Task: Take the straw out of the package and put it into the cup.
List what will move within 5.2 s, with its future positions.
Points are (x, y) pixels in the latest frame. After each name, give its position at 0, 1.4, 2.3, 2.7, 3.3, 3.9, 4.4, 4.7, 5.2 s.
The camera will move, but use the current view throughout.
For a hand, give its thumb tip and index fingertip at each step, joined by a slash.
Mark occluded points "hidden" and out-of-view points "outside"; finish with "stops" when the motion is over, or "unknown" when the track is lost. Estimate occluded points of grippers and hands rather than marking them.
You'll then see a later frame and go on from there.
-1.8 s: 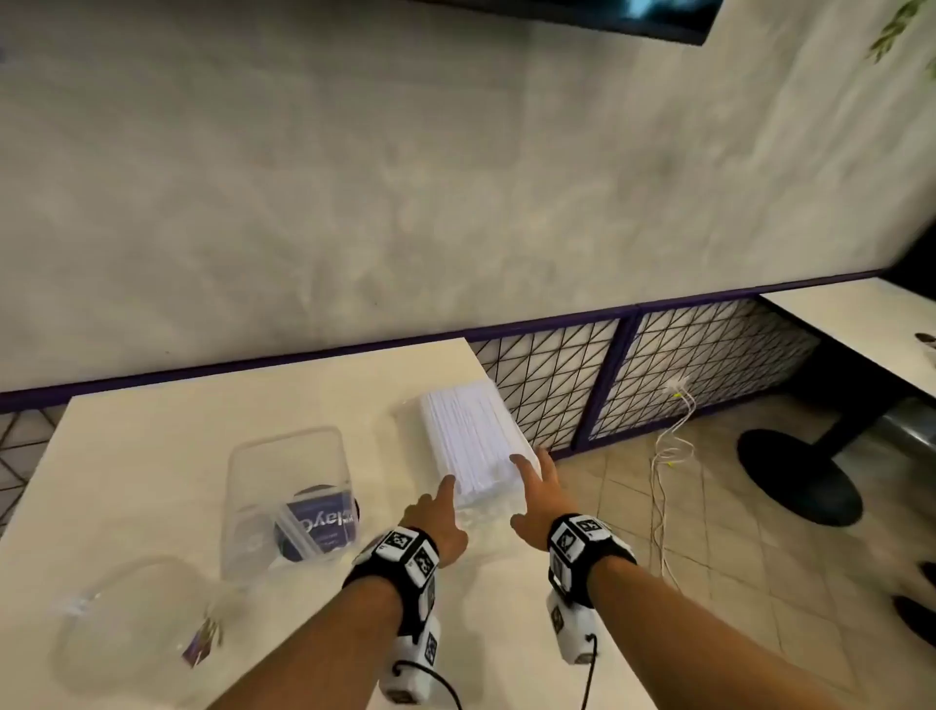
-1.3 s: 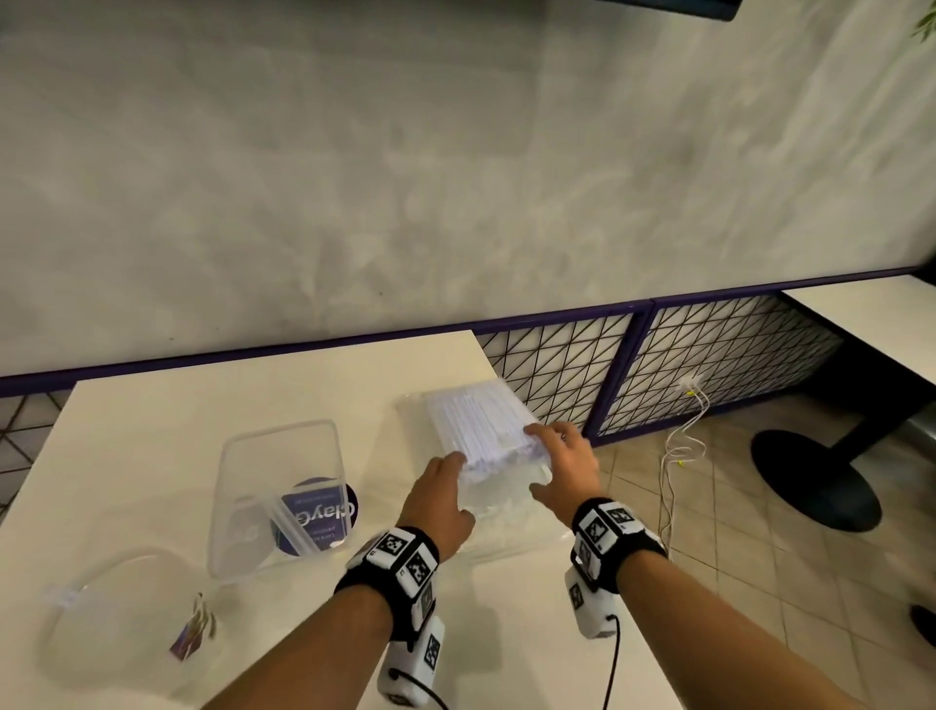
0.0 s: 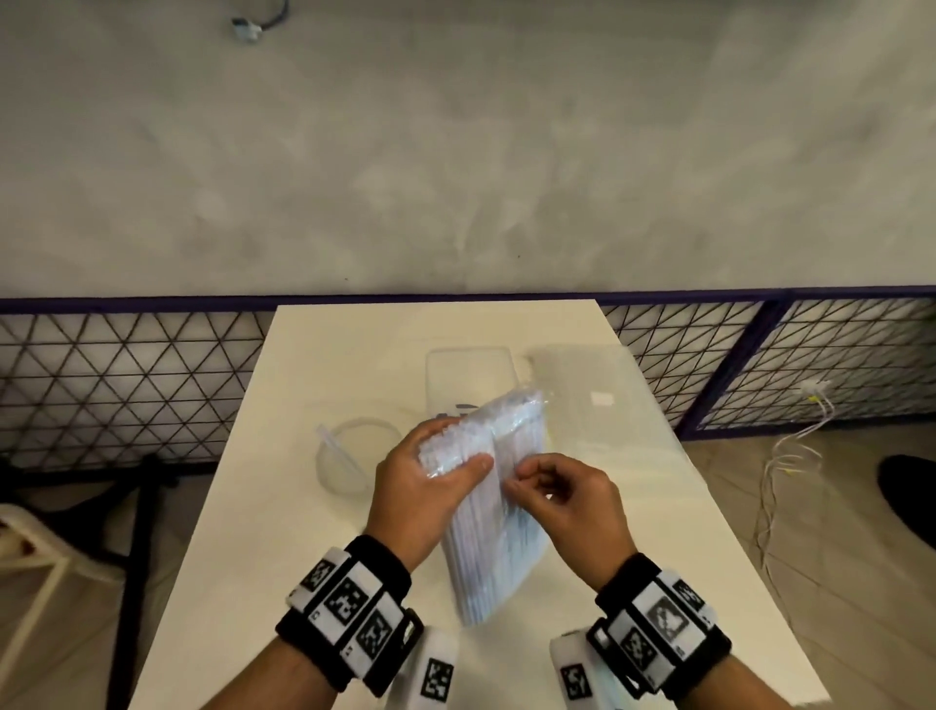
plastic package of pale blue straws: (491, 498) (521, 525) (519, 551) (517, 527) (512, 531) (510, 537) (417, 554) (394, 552) (362, 557)
bunch of pale blue straws: hidden hidden hidden hidden hidden hidden hidden (454, 522) (425, 506)
left hand: (487, 462)/(466, 427) (510, 549)/(492, 468) (499, 605)/(496, 506) (522, 578)/(492, 491) (513, 592)/(489, 514) (527, 585)/(492, 520) (438, 599)/(402, 536) (410, 596)/(382, 538) (379, 602)/(350, 544)
right hand: (507, 489)/(516, 482) (573, 485)/(539, 469) (564, 607)/(526, 498) (526, 575)/(532, 491) (514, 586)/(522, 524) (521, 611)/(522, 496) (466, 557)/(457, 503) (448, 548)/(442, 528) (416, 538)/(414, 525)

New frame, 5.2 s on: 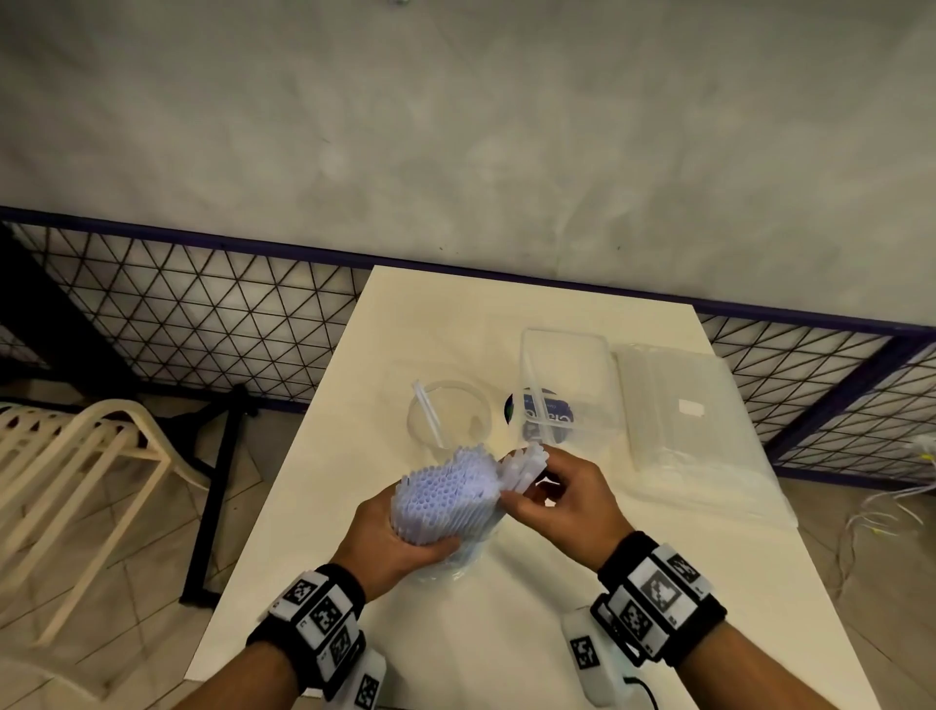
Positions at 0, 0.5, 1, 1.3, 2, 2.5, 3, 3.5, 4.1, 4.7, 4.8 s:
plastic package of pale blue straws: (448, 507) (436, 501) (425, 499) (410, 495) (402, 494) (373, 494) (375, 495) (388, 495) (388, 503) stops
bunch of pale blue straws: (519, 471) (500, 448) (475, 434) (457, 412) (440, 391) (447, 283) (406, 407) (381, 402) stops
left hand: (459, 551)/(436, 493) (444, 541)/(423, 488) (431, 537)/(412, 487) (416, 532)/(396, 482) (408, 530)/(389, 485) (380, 522)/(359, 484) (381, 522)/(358, 482) (396, 526)/(374, 488) (395, 535)/(376, 497) stops
right hand: (504, 500)/(506, 487) (481, 450)/(481, 446) (471, 434)/(474, 443) (465, 402)/(469, 414) (459, 396)/(461, 395) (463, 274)/(470, 274) (422, 416)/(434, 378) (457, 463)/(421, 420) (431, 493)/(427, 460) (408, 470)/(431, 462) (404, 465)/(429, 455)

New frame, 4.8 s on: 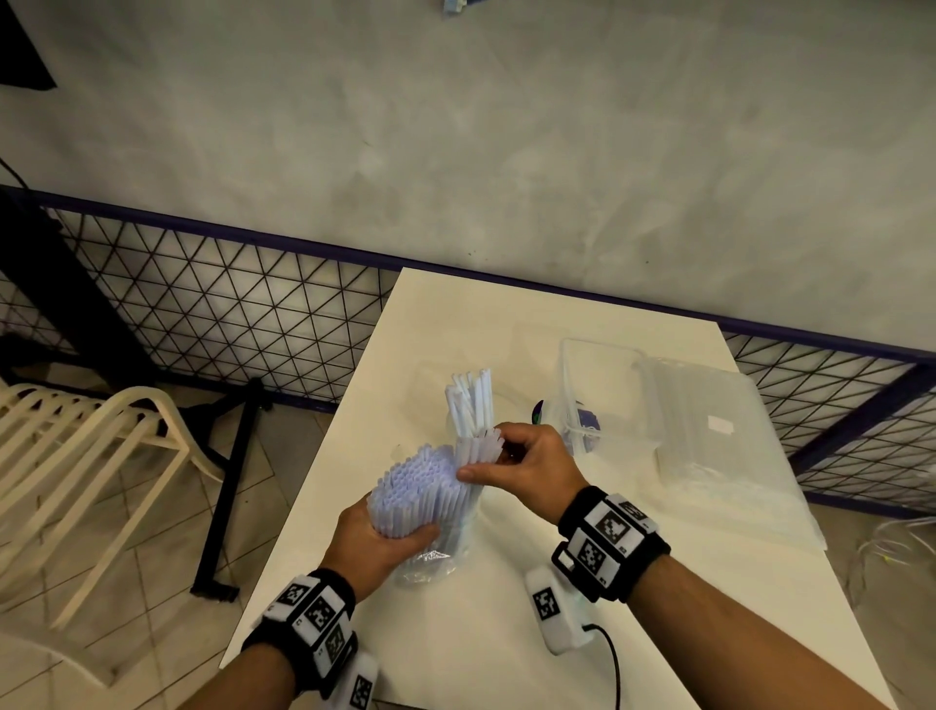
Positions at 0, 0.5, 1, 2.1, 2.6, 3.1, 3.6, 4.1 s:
bunch of pale blue straws: (474, 460) (475, 454) (474, 442) (490, 405) (523, 330) (511, 356) (499, 374) (491, 384)
right hand: (454, 467)/(473, 458) (463, 447)/(465, 440) (461, 427)/(456, 420) (470, 366)/(475, 376) (509, 266)/(516, 275) (493, 311)/(507, 324) (478, 338)/(497, 350) (471, 359)/(495, 367)

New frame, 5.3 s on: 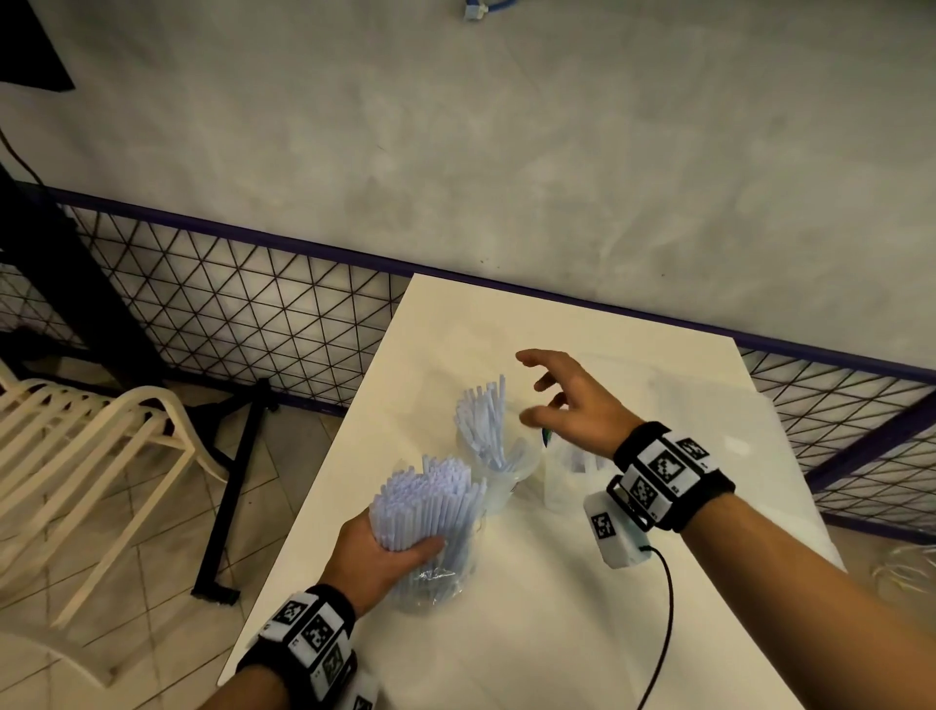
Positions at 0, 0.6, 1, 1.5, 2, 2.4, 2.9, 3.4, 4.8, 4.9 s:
bunch of pale blue straws: hidden hidden hidden hidden hidden (492, 507) (491, 504) (489, 475) (503, 424) (503, 424)
right hand: (521, 414)/(517, 357) (464, 460)/(481, 366) (445, 421)/(450, 404) (475, 397)/(485, 371) (468, 528)/(452, 460) (472, 525)/(472, 486) (474, 509)/(472, 499) (480, 459)/(482, 458) (498, 393)/(500, 368) (499, 398)/(503, 363)

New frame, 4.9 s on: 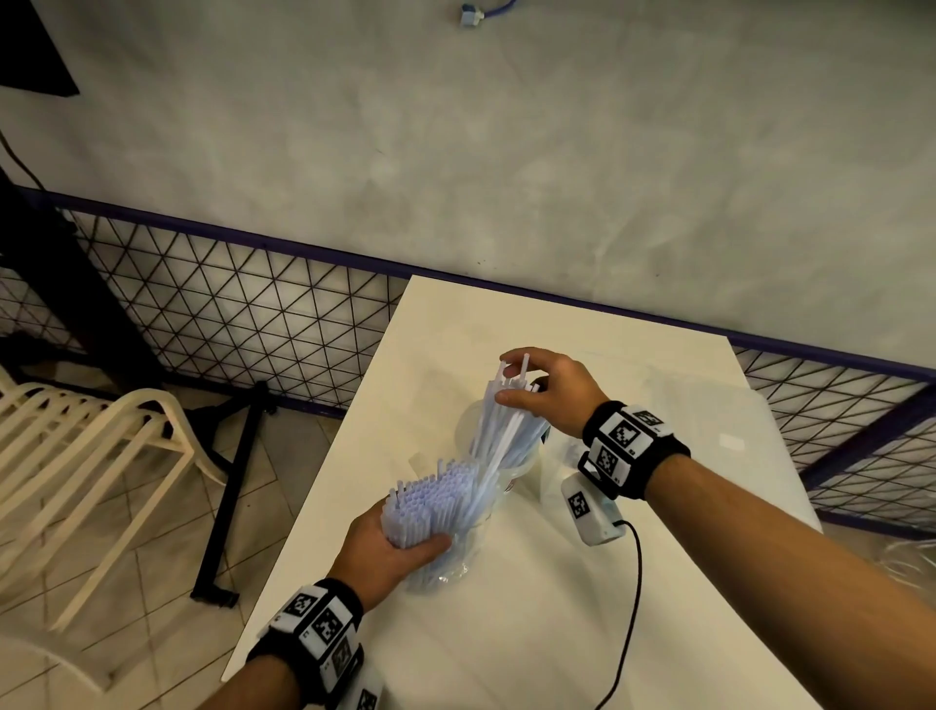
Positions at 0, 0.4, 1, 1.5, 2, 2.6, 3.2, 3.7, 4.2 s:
bunch of pale blue straws: hidden hidden hidden hidden hidden hidden (500, 507) (504, 501) (506, 468)
right hand: (497, 395)/(501, 361) (521, 356)/(536, 295) (485, 395)/(491, 369) (485, 407)/(456, 381) (455, 518)/(433, 470) (477, 544)/(489, 474) (483, 517)/(474, 496) (484, 507)/(481, 488) (483, 464)/(485, 461)

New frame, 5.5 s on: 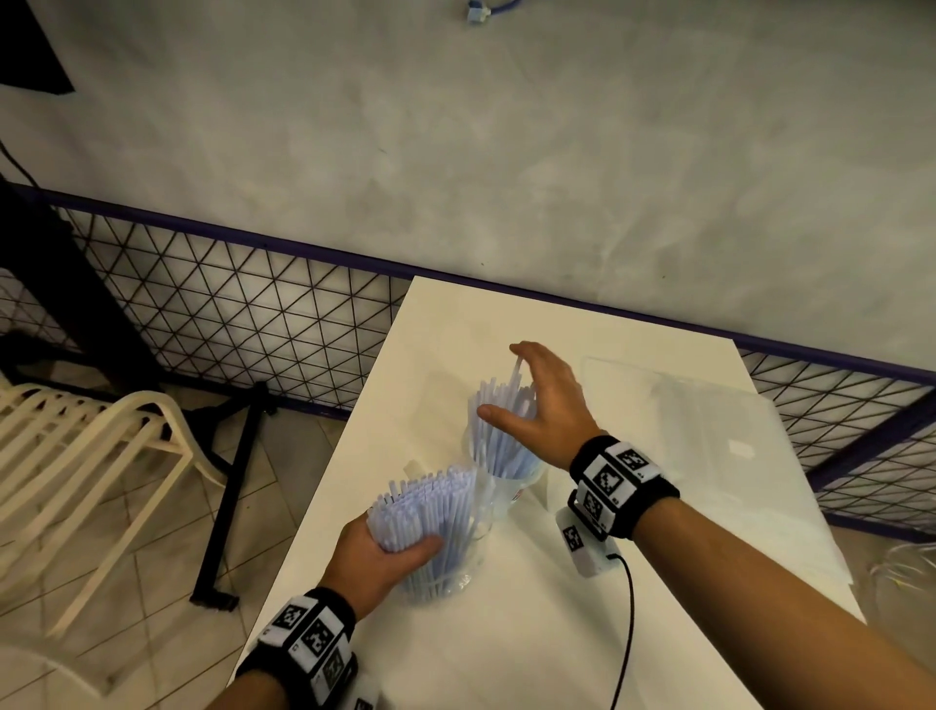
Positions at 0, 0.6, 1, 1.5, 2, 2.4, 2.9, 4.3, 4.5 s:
bunch of pale blue straws: hidden hidden hidden hidden hidden hidden (484, 525) (534, 405) (546, 382)
left hand: (435, 547)/(423, 519) (429, 542)/(418, 513) (425, 541)/(417, 521) (430, 540)/(421, 516) (448, 544)/(434, 516) (451, 560)/(435, 516) (451, 567)/(437, 522) (446, 560)/(436, 526) (446, 561)/(436, 523)
right hand: (481, 410)/(514, 350) (461, 438)/(473, 366) (468, 413)/(469, 398) (501, 405)/(486, 380) (476, 507)/(466, 449) (480, 540)/(484, 478) (466, 541)/(460, 505) (534, 367)/(533, 362) (550, 340)/(548, 333)

